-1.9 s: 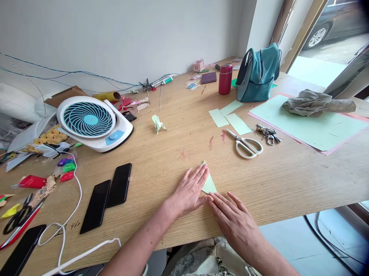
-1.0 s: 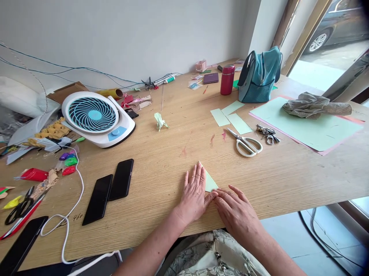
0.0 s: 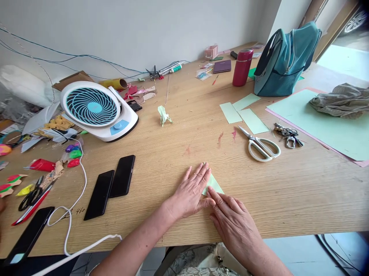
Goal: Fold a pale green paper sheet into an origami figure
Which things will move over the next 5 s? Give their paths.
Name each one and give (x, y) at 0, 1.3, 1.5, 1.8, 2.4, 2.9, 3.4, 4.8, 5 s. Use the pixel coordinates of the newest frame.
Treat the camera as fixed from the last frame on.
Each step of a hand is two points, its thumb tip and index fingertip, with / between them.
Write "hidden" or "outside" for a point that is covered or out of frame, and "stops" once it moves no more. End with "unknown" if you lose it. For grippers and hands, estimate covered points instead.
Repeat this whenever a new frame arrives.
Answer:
pale green folded paper triangle: (214, 186) (211, 186) (218, 193) (222, 190) (208, 186) (200, 194) (199, 200) (201, 186) (200, 189)
left hand: (217, 205)/(212, 170) (206, 190)/(203, 185) (206, 189)/(206, 185) (211, 187)/(213, 183) (207, 170)/(205, 177) (199, 172)/(194, 180) (200, 177)/(193, 182) (203, 173)/(203, 177) (204, 175)/(204, 178)
right hand: (215, 212)/(206, 201) (224, 217)/(214, 207) (229, 198)/(224, 185) (218, 175)/(220, 173) (202, 168)/(213, 171) (204, 166)/(209, 171) (203, 169)/(207, 174) (208, 172)/(211, 173) (206, 175)/(211, 178)

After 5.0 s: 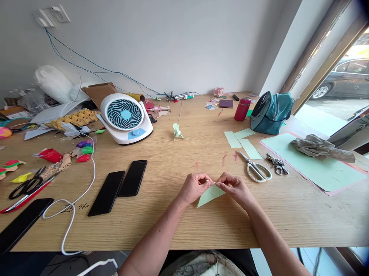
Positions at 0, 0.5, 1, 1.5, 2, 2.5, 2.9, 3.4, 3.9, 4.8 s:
pale green folded paper triangle: (210, 195) (210, 184) (209, 187) (207, 187) (206, 183) (196, 169) (208, 171) (214, 169) (206, 163) (209, 164)
left hand: (215, 182)/(213, 186) (215, 181)/(215, 183) (218, 183)/(217, 186) (215, 183)/(214, 188) (209, 177)/(208, 182) (190, 161)/(186, 165) (201, 167)/(197, 172) (215, 177)/(208, 184) (208, 171)/(201, 178) (214, 177)/(207, 184)
right hand: (217, 182)/(219, 187) (218, 182)/(219, 186) (218, 185)/(219, 187) (218, 186)/(220, 189) (216, 183)/(219, 187) (224, 175)/(224, 178) (209, 186)/(214, 194) (211, 181)/(215, 190) (213, 180)/(214, 191) (210, 185)/(216, 195)

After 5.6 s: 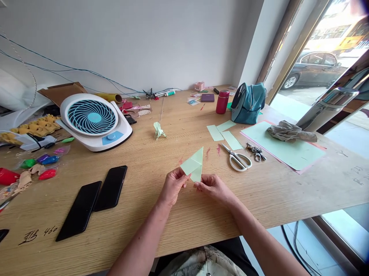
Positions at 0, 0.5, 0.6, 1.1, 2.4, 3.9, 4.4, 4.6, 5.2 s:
pale green folded paper triangle: (194, 165) (201, 171) (201, 171) (200, 172) (198, 182) (201, 196) (200, 195) (199, 185) (193, 185)
left hand: (193, 174)/(188, 179) (195, 176)/(189, 180) (193, 175)/(189, 178) (188, 170)/(188, 175) (193, 174)/(191, 181) (199, 181)/(194, 186) (199, 181)/(193, 187) (195, 175)/(191, 182) (191, 171)/(189, 177)
right hand: (194, 183)/(199, 191) (195, 180)/(203, 187) (195, 180)/(203, 186) (198, 178)/(202, 186) (198, 177)/(202, 181) (199, 179)/(204, 181) (210, 166)/(217, 175) (205, 171)/(205, 176) (193, 192)/(203, 196)

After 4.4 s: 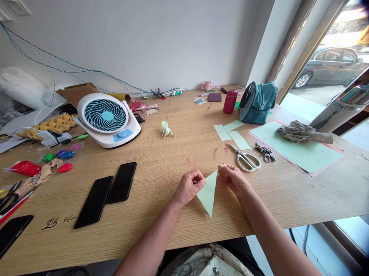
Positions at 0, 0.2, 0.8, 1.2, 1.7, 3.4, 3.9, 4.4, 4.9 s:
pale green folded paper triangle: (208, 193) (207, 183) (201, 183) (200, 186) (202, 179) (200, 193) (202, 194) (199, 196) (199, 197)
white-handled scissors: (244, 157) (244, 157) (244, 157) (244, 157) (244, 157) (241, 157) (216, 179) (212, 196) (213, 197)
left hand: (207, 179)/(201, 185) (203, 173)/(199, 179) (199, 169)/(197, 175) (196, 166)/(193, 173) (201, 170)/(197, 178) (201, 171)/(199, 175) (198, 169)/(195, 175) (195, 172)/(189, 179) (195, 172)/(190, 179)
right hand: (219, 165)/(225, 174) (213, 170)/(213, 175) (201, 189)/(211, 194) (201, 193)/(212, 196) (200, 187)/(206, 194) (244, 162)/(248, 161) (214, 182)/(213, 188) (208, 197)/(214, 209) (208, 200)/(216, 212)

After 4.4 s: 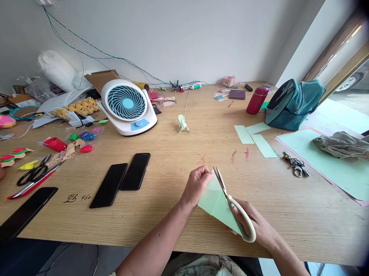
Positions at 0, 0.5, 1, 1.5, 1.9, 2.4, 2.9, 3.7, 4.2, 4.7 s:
pale green folded paper triangle: (217, 202) (216, 203) (216, 203) (216, 203) (216, 202) (219, 193) (217, 189) (212, 190) (211, 198) (211, 191)
white-handled scissors: (232, 205) (232, 206) (232, 206) (232, 206) (231, 204) (274, 175) (286, 177) stops
left hand: (214, 174)/(206, 181) (214, 174)/(207, 181) (215, 175)/(209, 182) (215, 175)/(208, 182) (215, 174)/(208, 182) (214, 168)/(209, 176) (213, 167)/(209, 174) (214, 168)/(206, 176) (218, 173)/(211, 180) (209, 166)/(206, 172)
right hand: (228, 207)/(231, 219) (228, 209)/(234, 224) (227, 209)/(232, 223) (227, 209)/(232, 223) (226, 208)/(234, 222) (272, 180)/(278, 182) (269, 178)/(266, 173) (227, 200)/(220, 201) (221, 211)/(216, 214) (214, 180)/(211, 180)

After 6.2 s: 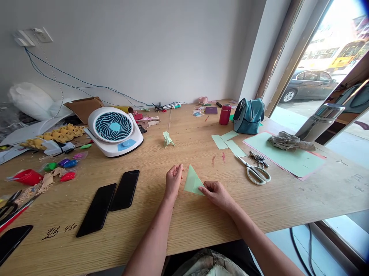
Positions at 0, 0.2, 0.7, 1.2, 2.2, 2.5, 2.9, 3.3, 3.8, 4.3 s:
pale green folded paper triangle: (193, 182) (198, 174) (192, 166) (187, 164) (201, 177) (200, 178) (201, 180) (202, 181) (207, 184) (202, 186)
left hand: (183, 164)/(185, 172) (193, 169)/(193, 176) (191, 170)/(186, 175) (186, 168)/(182, 170) (198, 173)/(196, 170) (198, 173)/(197, 168) (199, 174)/(199, 169) (198, 172)/(201, 171) (205, 179)/(202, 170) (202, 177)/(202, 176)
right hand: (199, 188)/(210, 195) (203, 180)/(212, 189) (220, 180)/(221, 185) (254, 174)/(253, 171) (209, 183)/(204, 174) (208, 186)/(204, 177) (208, 186)/(203, 179) (211, 183)/(205, 182) (218, 177)/(213, 177) (212, 185)/(207, 181)

